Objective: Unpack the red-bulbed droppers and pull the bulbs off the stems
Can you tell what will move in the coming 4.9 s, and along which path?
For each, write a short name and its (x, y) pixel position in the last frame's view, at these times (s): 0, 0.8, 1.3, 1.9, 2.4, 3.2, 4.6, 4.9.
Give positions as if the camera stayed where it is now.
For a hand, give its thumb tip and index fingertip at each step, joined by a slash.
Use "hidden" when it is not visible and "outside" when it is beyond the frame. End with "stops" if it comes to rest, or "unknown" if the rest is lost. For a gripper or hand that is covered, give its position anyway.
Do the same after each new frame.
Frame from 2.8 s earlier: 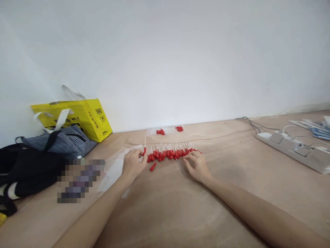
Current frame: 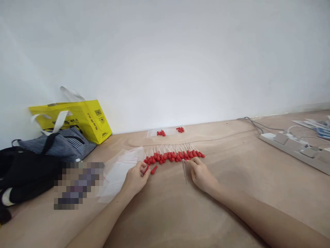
red dropper bulb: hidden hidden (152, 160) (168, 170) (172, 174) (171, 178) (144, 174) (144, 176)
clear dropper stem: hidden hidden hidden (176, 168) (177, 174) (176, 178) (181, 168) (178, 167)
left hand: (149, 170)/(147, 169) (153, 163)/(152, 162) (152, 159)/(153, 159) (164, 174)/(166, 175) (171, 176)/(174, 170) (167, 177)/(172, 181) (146, 167)/(145, 170) (148, 169)/(145, 174)
right hand: (195, 168)/(185, 163) (186, 171)/(180, 171) (185, 170)/(180, 167) (178, 174)/(173, 167) (179, 172)/(176, 174) (178, 175)/(176, 178) (185, 171)/(183, 173) (185, 171)/(181, 173)

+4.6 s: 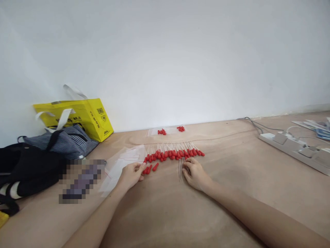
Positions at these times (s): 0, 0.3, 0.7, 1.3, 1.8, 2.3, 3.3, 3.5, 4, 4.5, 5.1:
red dropper bulb: hidden hidden hidden (160, 153) (171, 174) (173, 179) (141, 170) stops
clear dropper stem: hidden hidden hidden (162, 145) (177, 172) (177, 178) (183, 167) hidden hidden hidden hidden
left hand: (147, 164)/(146, 168) (149, 166)/(146, 171) (156, 161)/(155, 160) (160, 155)/(161, 155) (169, 176)/(172, 172) (170, 178)/(174, 180) (149, 165)/(145, 165) (161, 167)/(162, 164) (171, 167)/(168, 170) (179, 175)/(181, 180) (176, 155)/(175, 154)
right hand: (185, 168)/(183, 171) (185, 169)/(181, 171) (188, 166)/(182, 165) (189, 162)/(185, 158) (178, 172)/(174, 172) (179, 176)/(178, 177) (187, 167)/(181, 168) (186, 170)/(182, 172) (178, 181)/(178, 173) (191, 170)/(182, 169) (192, 167)/(186, 166)

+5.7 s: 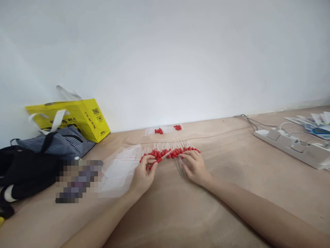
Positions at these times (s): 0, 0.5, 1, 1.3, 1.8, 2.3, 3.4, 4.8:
red dropper bulb: (158, 161) (164, 174) (167, 179) (146, 167) (142, 167) hidden hidden hidden
clear dropper stem: (166, 154) (172, 172) (172, 179) (183, 164) (183, 166) hidden hidden hidden
red dropper bulb: hidden hidden hidden hidden hidden hidden (154, 165) (169, 180)
clear dropper stem: hidden hidden hidden hidden hidden hidden (164, 157) (175, 179)
left hand: (156, 162)/(155, 158) (164, 177)/(166, 170) (161, 177)/(164, 179) (145, 169)/(147, 166) (148, 166)/(142, 163) (154, 159)/(153, 156) (151, 168)/(154, 165) (167, 179)/(170, 181)
right hand: (184, 164)/(179, 157) (174, 171)/(171, 172) (178, 175)/(176, 176) (187, 165)/(182, 162) (192, 165)/(185, 165) (181, 169)/(180, 166) (179, 167)/(175, 159) (177, 179)/(177, 179)

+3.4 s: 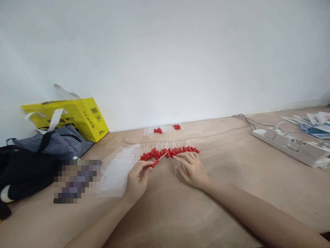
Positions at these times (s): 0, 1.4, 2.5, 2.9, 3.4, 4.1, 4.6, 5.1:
red dropper bulb: (154, 164) (169, 179) (132, 162) (134, 167) stops
clear dropper stem: (163, 156) (174, 178) (186, 163) hidden hidden hidden hidden hidden
red dropper bulb: hidden hidden hidden hidden (142, 158) (165, 174) (166, 177) (151, 164)
clear dropper stem: hidden hidden hidden hidden hidden (172, 172) (172, 176) (181, 163)
left hand: (150, 167)/(153, 165) (166, 178)/(170, 180) (133, 163)/(131, 160) (134, 162)/(134, 165) (140, 157)/(137, 164) (162, 176)/(164, 176) (165, 176)/(168, 179) (149, 168)/(152, 164)
right hand: (178, 167)/(174, 158) (176, 178)/(176, 178) (192, 164)/(184, 161) (187, 164)/(184, 166) (189, 157)/(185, 158) (173, 171)/(170, 169) (174, 175)/(174, 176) (184, 166)/(177, 162)

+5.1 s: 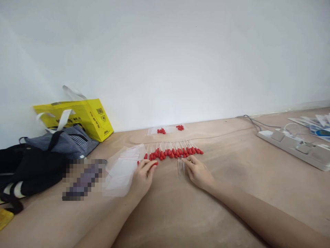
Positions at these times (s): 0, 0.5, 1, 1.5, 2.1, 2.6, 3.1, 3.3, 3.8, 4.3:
red dropper bulb: (155, 164) (139, 165) hidden hidden hidden hidden hidden hidden hidden hidden
red dropper bulb: (145, 156) (145, 156) (146, 158) (156, 163) (171, 175) (171, 178) (140, 161) (141, 164) hidden hidden
clear dropper stem: (147, 149) (147, 149) (147, 149) (166, 157) (175, 175) (175, 178) (189, 163) hidden hidden hidden
left hand: (154, 168)/(157, 164) (143, 164)/(139, 165) (147, 154)/(143, 159) (153, 166)/(153, 167) (170, 176)/(173, 172) (168, 177)/(172, 180) (145, 161)/(144, 158) (147, 161)/(143, 158) (154, 154)/(151, 154) (155, 151)/(152, 156)
right hand: (188, 166)/(181, 162) (188, 165)/(182, 166) (187, 162)/(185, 163) (185, 164)/(183, 155) (179, 173)/(172, 172) (179, 177)/(177, 177) (194, 163)/(187, 158) (200, 165)/(190, 157) (191, 165)/(186, 166) (192, 162)/(188, 161)

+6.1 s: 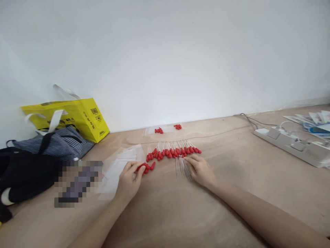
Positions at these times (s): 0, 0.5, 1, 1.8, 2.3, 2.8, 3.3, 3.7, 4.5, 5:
red dropper bulb: (143, 165) (133, 171) hidden hidden hidden hidden hidden hidden hidden hidden
red dropper bulb: hidden hidden (155, 153) (153, 165) (170, 177) (169, 178) (170, 181) (171, 182) (160, 172) (130, 165)
clear dropper stem: hidden hidden hidden (164, 156) (177, 175) (175, 178) (176, 179) (176, 181) (189, 163) (190, 165)
left hand: (142, 167)/(144, 164) (132, 165)/(131, 166) (157, 161)/(157, 161) (152, 170)/(152, 167) (165, 182)/(167, 181) (168, 180)/(170, 180) (167, 181)/(169, 184) (167, 182)/(170, 186) (156, 174)/(158, 174) (130, 164)/(127, 160)
right hand: (189, 163)/(183, 161) (194, 164)/(188, 162) (195, 158)/(191, 159) (190, 160)/(185, 154) (177, 174)/(173, 172) (180, 176)/(173, 177) (180, 177)/(176, 179) (180, 178)/(176, 180) (193, 162)/(191, 165) (197, 163)/(192, 164)

